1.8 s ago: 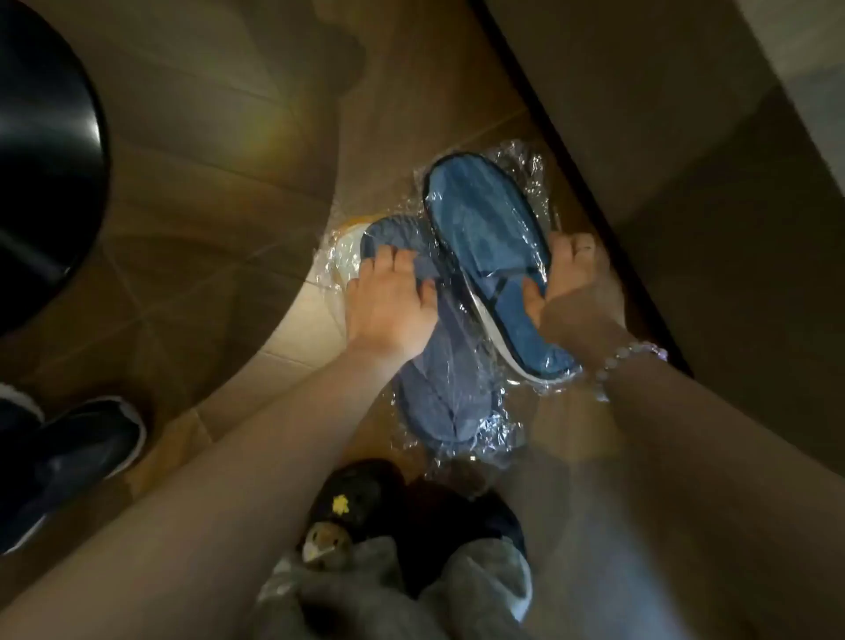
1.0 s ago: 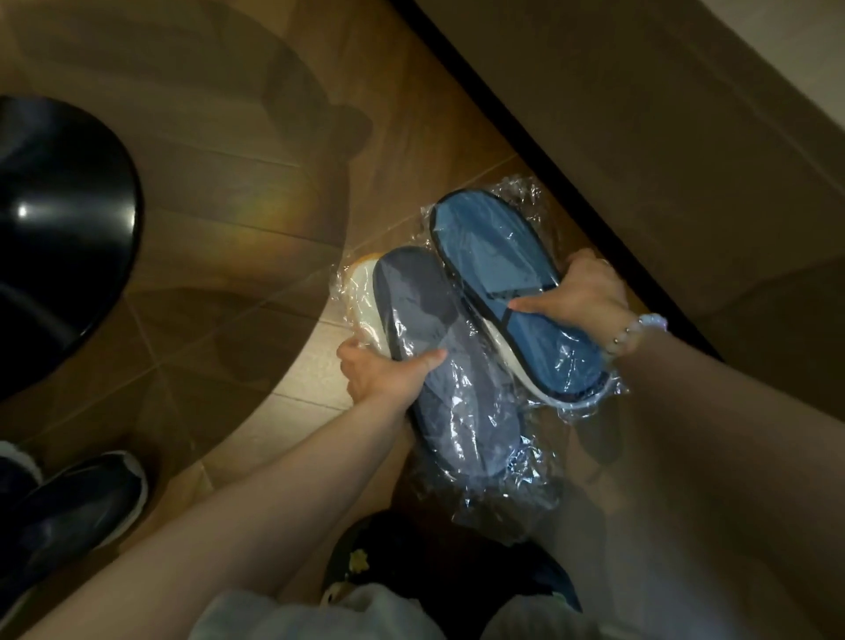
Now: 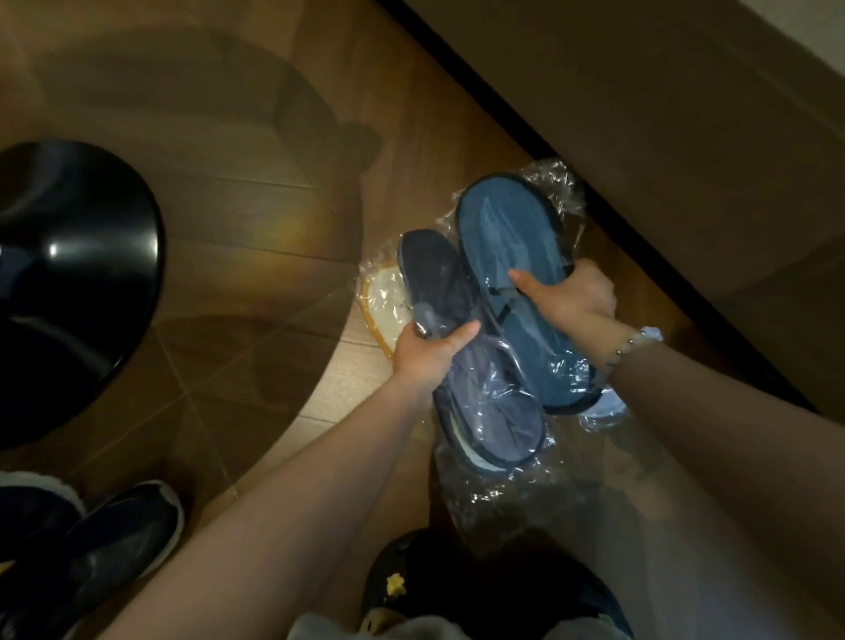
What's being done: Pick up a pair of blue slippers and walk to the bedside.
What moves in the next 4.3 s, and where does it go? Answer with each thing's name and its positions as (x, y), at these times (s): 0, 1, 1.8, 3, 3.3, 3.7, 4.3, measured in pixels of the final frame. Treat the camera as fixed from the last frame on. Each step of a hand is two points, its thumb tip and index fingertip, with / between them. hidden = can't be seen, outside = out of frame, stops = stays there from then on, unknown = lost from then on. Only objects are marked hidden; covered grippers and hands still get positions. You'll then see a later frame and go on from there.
gray slippers in plastic wrap: (470, 350) (402, 274) hidden hidden hidden hidden hidden
blue slippers in plastic wrap: (527, 290) (540, 265) hidden hidden hidden hidden hidden
left hand: (480, 324)/(456, 321) (417, 277)/(409, 273) unknown
right hand: (511, 265)/(567, 267) (507, 227)/(563, 254) unknown

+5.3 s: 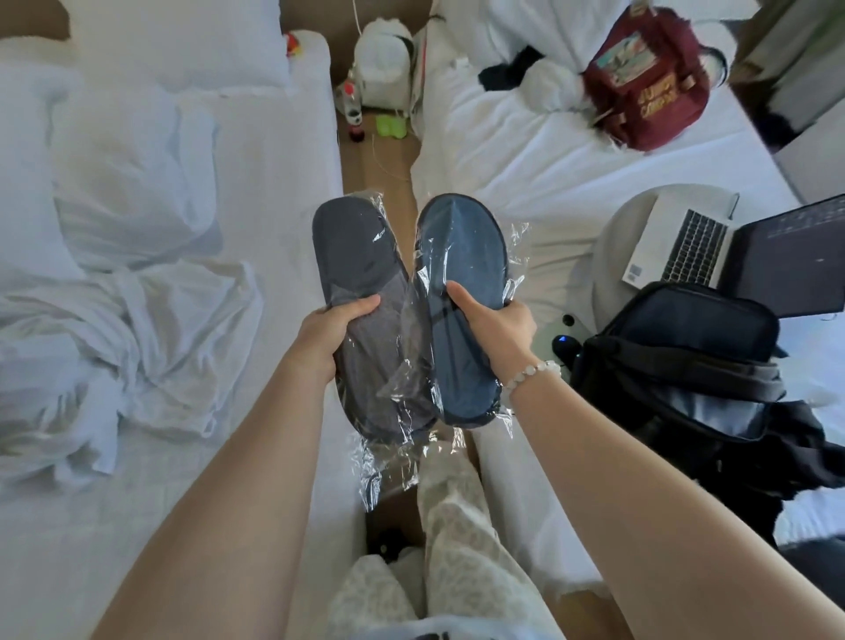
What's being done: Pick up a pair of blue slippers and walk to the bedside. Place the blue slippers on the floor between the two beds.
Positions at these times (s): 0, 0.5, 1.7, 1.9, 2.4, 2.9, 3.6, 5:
gray slippers in plastic wrap: (374, 319) (377, 183) (329, 27) (331, 22) (349, 43) (360, 147) (375, 174) (377, 176)
blue slippers in plastic wrap: (463, 309) (455, 176) (392, 39) (390, 31) (393, 47) (388, 137) (401, 178) (402, 183)
left hand: (381, 299)/(371, 306) (379, 176)/(371, 195) (338, 35)/(335, 61) (338, 31)/(336, 54) (348, 51)/(347, 69) (360, 144)/(361, 163) (373, 175)/(376, 182) (374, 173)/(364, 169)
right hand: (449, 279)/(476, 296) (442, 146)/(475, 166) (380, 9)/(401, 36) (377, 2)/(397, 30) (384, 33)/(398, 47) (391, 135)/(395, 135) (404, 178)/(406, 179) (406, 174)/(413, 161)

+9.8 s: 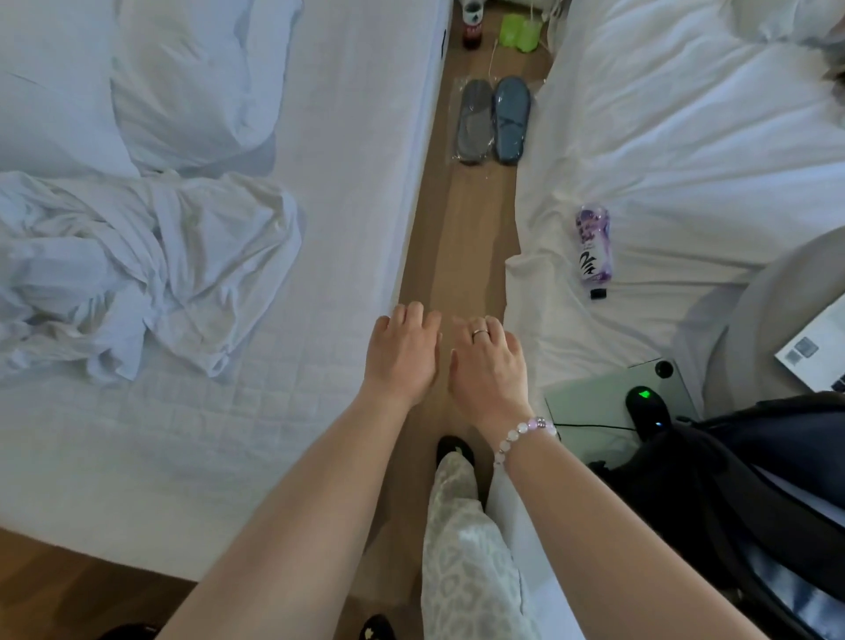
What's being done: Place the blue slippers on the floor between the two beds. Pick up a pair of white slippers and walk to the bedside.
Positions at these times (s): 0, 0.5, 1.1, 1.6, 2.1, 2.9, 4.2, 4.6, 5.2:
left hand: (430, 324)/(431, 309) (429, 364)/(428, 355) (393, 463)/(391, 458) (329, 578)/(326, 558) outside outside outside (278, 610)/(265, 618) (282, 589)/(281, 600)
right hand: (462, 347)/(459, 319) (459, 394)/(460, 369) (414, 470)/(419, 444) (354, 594)/(362, 564) outside outside (242, 622)/(242, 603) (290, 573)/(293, 550) (287, 570)/(305, 541)

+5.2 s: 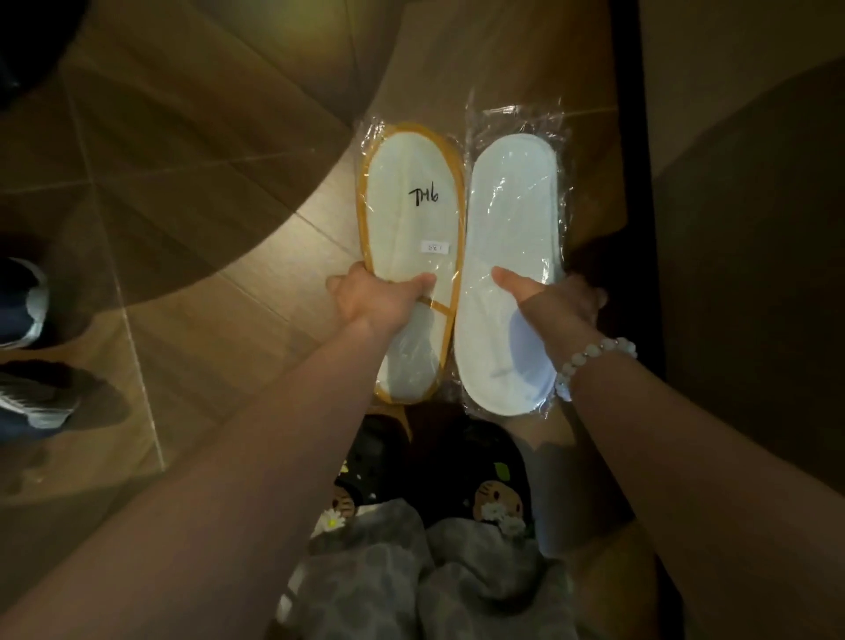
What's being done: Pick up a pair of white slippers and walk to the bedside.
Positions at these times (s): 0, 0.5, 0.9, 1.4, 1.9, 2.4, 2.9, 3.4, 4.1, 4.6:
plain white slippers in plastic wrap: (510, 273) (489, 224) hidden hidden hidden hidden hidden hidden hidden hidden
left hand: (432, 269)/(376, 268) (376, 209)/(321, 193) unknown
right hand: (497, 264)/(561, 279) (468, 195)/(534, 216) unknown

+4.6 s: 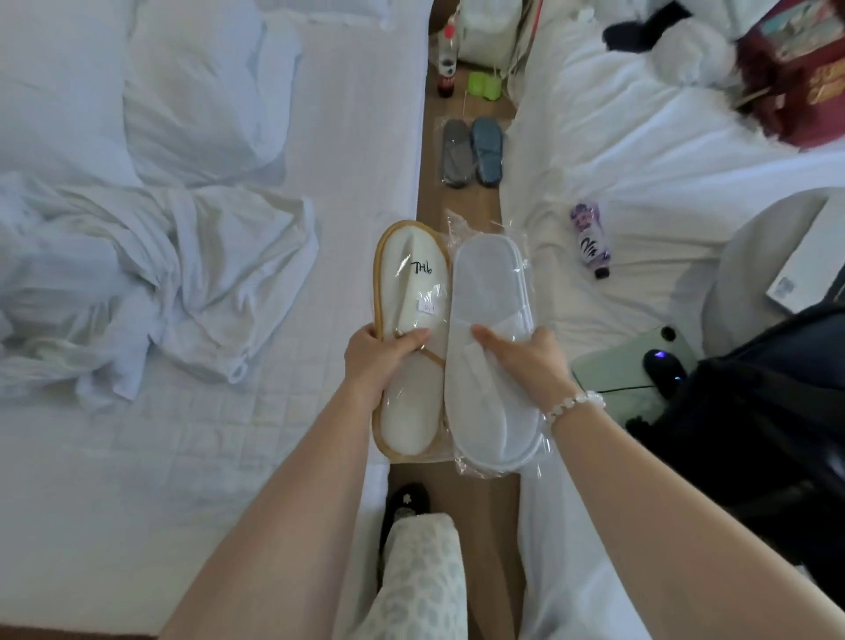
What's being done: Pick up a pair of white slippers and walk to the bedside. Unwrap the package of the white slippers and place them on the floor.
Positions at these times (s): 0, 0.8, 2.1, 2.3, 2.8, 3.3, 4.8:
yellow-trimmed white slippers in plastic wrap: (412, 339) (512, 87) outside outside (471, 46) (453, 141) (463, 152)
plain white slippers in plastic wrap: (492, 351) (616, 113) outside outside (514, 46) (482, 148) (488, 141)
left hand: (428, 332)/(406, 333) (542, 69)/(508, 77) outside outside (478, 39)/(471, 47) (459, 135)/(452, 143) (464, 145)/(456, 154)
right hand: (474, 321)/(515, 336) (604, 59)/(636, 95) outside outside (502, 34)/(521, 47) (481, 135)/(494, 147) (483, 128)/(492, 128)

